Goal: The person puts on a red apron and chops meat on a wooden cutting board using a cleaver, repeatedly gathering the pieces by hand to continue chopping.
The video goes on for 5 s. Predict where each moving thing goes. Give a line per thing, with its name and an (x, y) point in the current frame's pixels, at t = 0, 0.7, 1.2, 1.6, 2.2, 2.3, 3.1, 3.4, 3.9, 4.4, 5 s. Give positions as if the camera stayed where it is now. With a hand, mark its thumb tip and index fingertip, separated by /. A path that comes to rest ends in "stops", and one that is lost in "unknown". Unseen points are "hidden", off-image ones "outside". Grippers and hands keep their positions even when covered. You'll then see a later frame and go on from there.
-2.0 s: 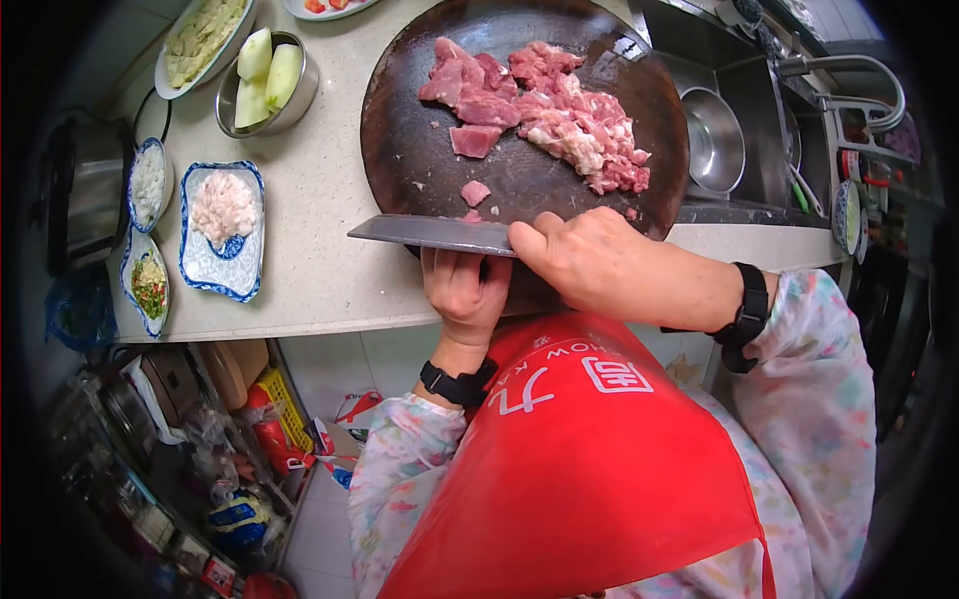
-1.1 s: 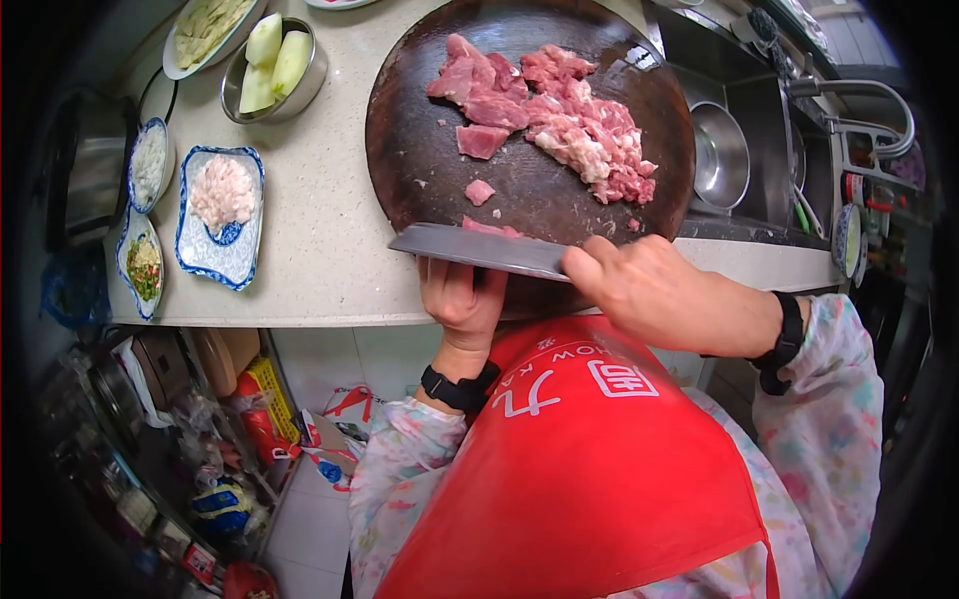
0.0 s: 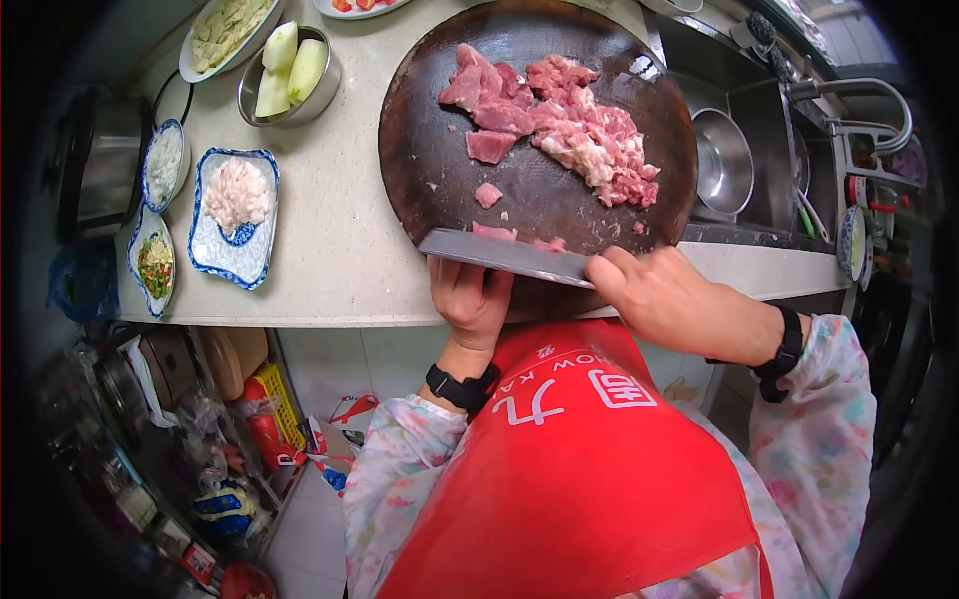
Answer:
steel cleaver: (518, 259) (481, 237) (493, 244) (446, 234) (525, 258) (524, 257) (526, 258) (466, 236) (526, 257) (484, 235) (505, 250)
strip of raw pork: (498, 234) (510, 226) (497, 229) (469, 220) (499, 231) (499, 231) (498, 229) stops
right hand: (611, 288)/(604, 271) (581, 270)/(577, 251) (597, 280)/(585, 257) (549, 266)/(536, 246) (619, 292)/(609, 273) (618, 290)/(608, 271) (619, 290)/(612, 270) (571, 267)/(561, 246) (616, 292)/(608, 270) (589, 264)/(574, 244) (600, 288)/(590, 265)

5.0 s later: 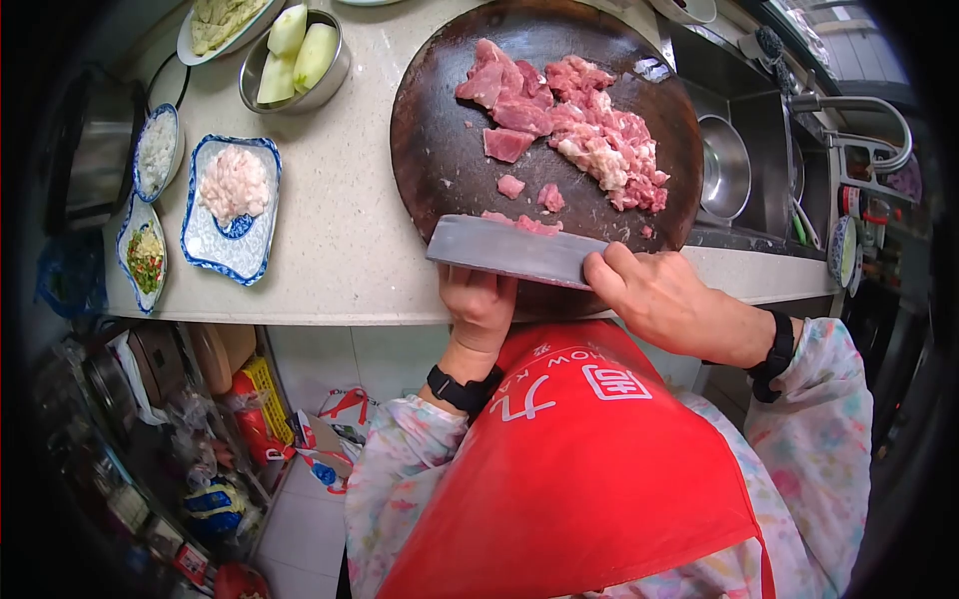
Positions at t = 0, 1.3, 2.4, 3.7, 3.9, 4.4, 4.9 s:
steel cleaver: (521, 252) (486, 225) (483, 233) (432, 227) (473, 219) (460, 211) (434, 209)
left hand: (507, 254)/(504, 232) (510, 239)/(505, 212) (507, 238)/(505, 219) (508, 239)/(506, 225) (501, 245)/(508, 234) stops
right hand: (614, 293)/(606, 270) (584, 268)/(571, 246) (591, 271)/(581, 251) (544, 254)/(518, 226) (579, 259)/(559, 231) (568, 256)/(537, 224) (536, 245)/(520, 222)

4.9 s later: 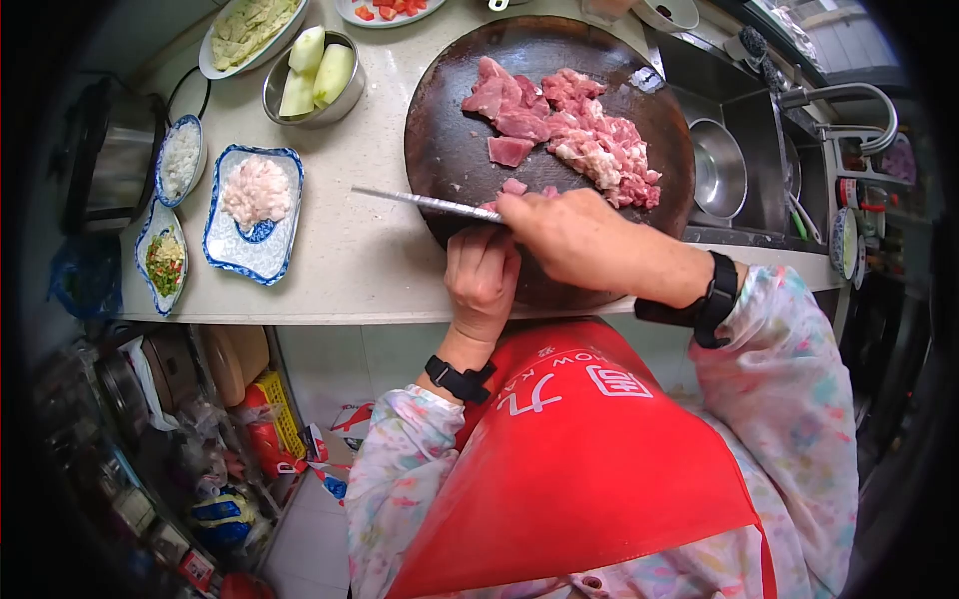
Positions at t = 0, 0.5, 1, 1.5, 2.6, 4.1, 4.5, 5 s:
steel cleaver: (445, 207) (451, 215) (498, 222) (495, 228) (485, 205) (491, 211) (512, 158) (576, 128)
strip of raw pork: hidden hidden hidden hidden (475, 213) hidden (505, 208) hidden
small heap of chopped pork: (509, 192) (509, 192) (509, 192) (509, 192) (509, 192) (509, 192) (524, 186) (538, 181)
left hand: (504, 245)/(508, 231) (501, 246)/(505, 232) (496, 245)/(502, 235) (493, 245)/(498, 236) (477, 224)/(477, 216) (480, 226)/(484, 222) (491, 205)/(493, 200) (495, 141)/(519, 142)
right hand: (538, 237)/(523, 216) (544, 250)/(532, 225) (573, 267)/(571, 245) (576, 273)/(563, 250) (560, 262)/(557, 240) (554, 265)/(554, 242) (547, 224)/(561, 201) (602, 187)/(592, 170)

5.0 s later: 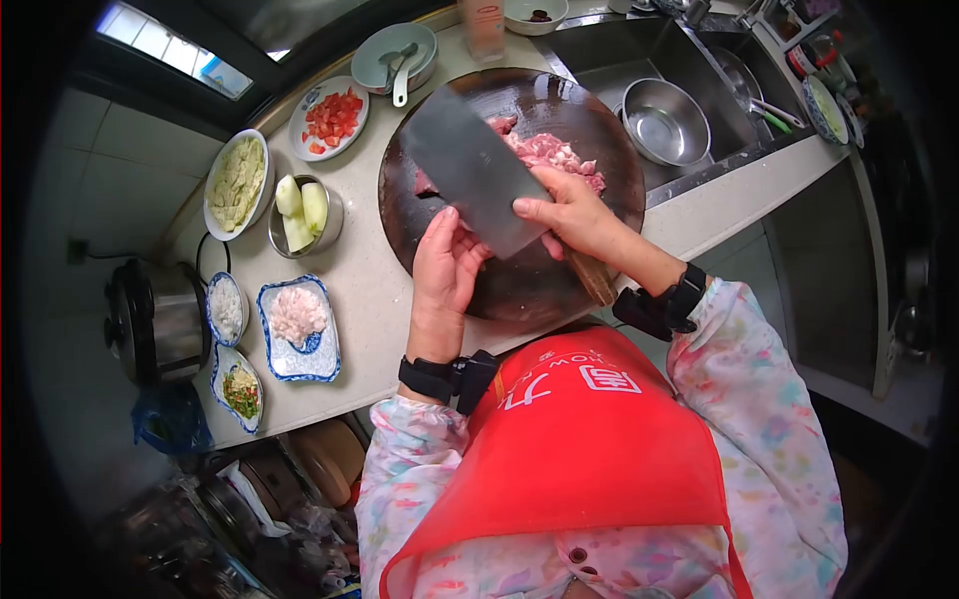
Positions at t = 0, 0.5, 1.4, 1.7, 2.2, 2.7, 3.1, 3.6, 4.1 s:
steel cleaver: (479, 174) (574, 216) (477, 278) (512, 241) (550, 225) (542, 232) (456, 268) (483, 280) (452, 265)
squarish slab of raw pork: (462, 209) (462, 209) (399, 225) (438, 234) (437, 234) (468, 273) (473, 261) (475, 260) hidden
left hand: (439, 211)/(460, 201) (488, 241)/(485, 238) (403, 227)/(401, 229) (448, 235)/(434, 236) (441, 236)/(439, 240) (451, 271)/(441, 268) (477, 278)/(472, 265) stops
right hand: (519, 206)/(512, 195) (622, 236)/(624, 218) (547, 301)/(552, 289) (560, 283)/(569, 273) (583, 275)/(597, 268) (577, 283)/(589, 276) (529, 307)/(517, 289) (554, 320)/(537, 296) (532, 299)/(519, 279)

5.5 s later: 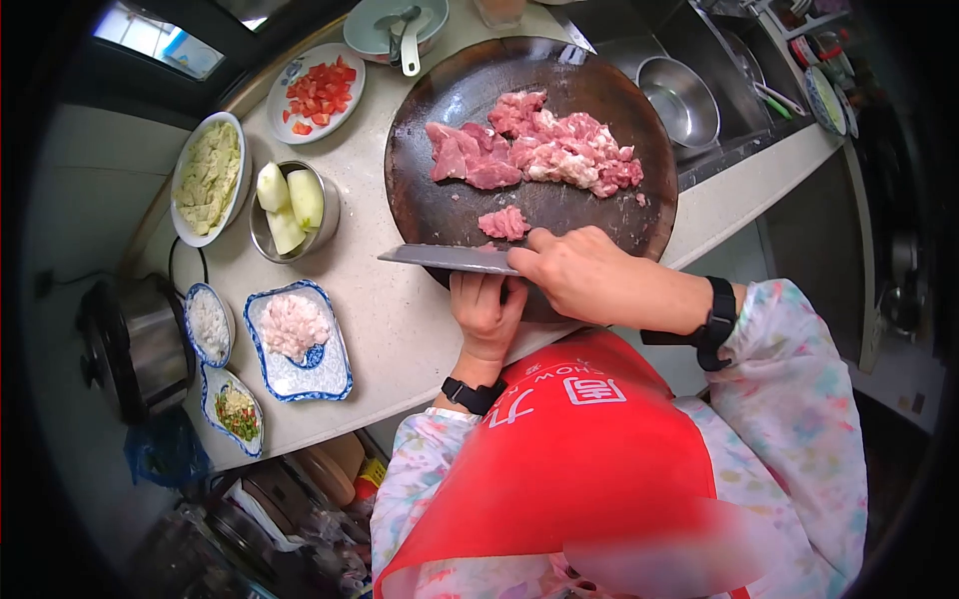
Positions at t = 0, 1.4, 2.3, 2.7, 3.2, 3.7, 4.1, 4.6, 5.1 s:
steel cleaver: (460, 259) (508, 273) (500, 272) (439, 243) (424, 274) (529, 215) (578, 215) (501, 272) (532, 277)
small heap of chopped pork: (503, 223) (503, 223) (503, 223) (503, 223) (503, 223) (503, 223) (538, 215) (502, 240) (502, 240)
left hand: (508, 273)/(506, 256) (514, 264)/(491, 251) (512, 268)/(490, 252) (508, 267)/(501, 261) (509, 266)/(495, 256) (491, 260)/(485, 248) (499, 233)/(508, 206) (513, 271)/(504, 263) (514, 271)/(497, 257)
right hand: (551, 282)/(528, 259) (602, 275)/(582, 261) (594, 280)/(577, 266) (519, 262)/(509, 244) (516, 271)/(501, 257) (597, 253)/(605, 238) (637, 252)/(641, 240) (585, 287)/(581, 277) (622, 296)/(610, 281)

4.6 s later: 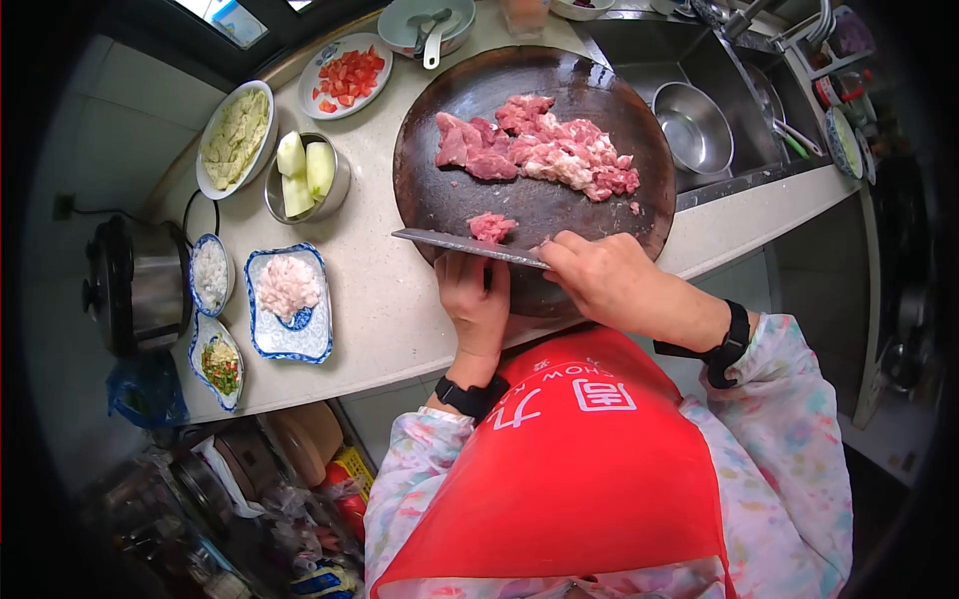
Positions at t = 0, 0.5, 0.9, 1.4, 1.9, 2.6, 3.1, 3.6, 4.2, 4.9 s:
steel cleaver: (481, 250) (513, 263) (476, 204) (513, 255) (470, 214) (455, 208) (442, 243) (487, 250) (468, 237) (481, 240)
small heap of chopped pork: (491, 228) (491, 228) (500, 196) stops
right hand: (561, 276)/(558, 265) (599, 293)/(589, 276) (539, 245)/(542, 234) (594, 283)/(585, 267) (532, 251)/(538, 239) (515, 246)/(520, 234) (521, 262)/(513, 245) (563, 267)/(560, 255) (533, 257)/(536, 243) (547, 268)/(555, 253)

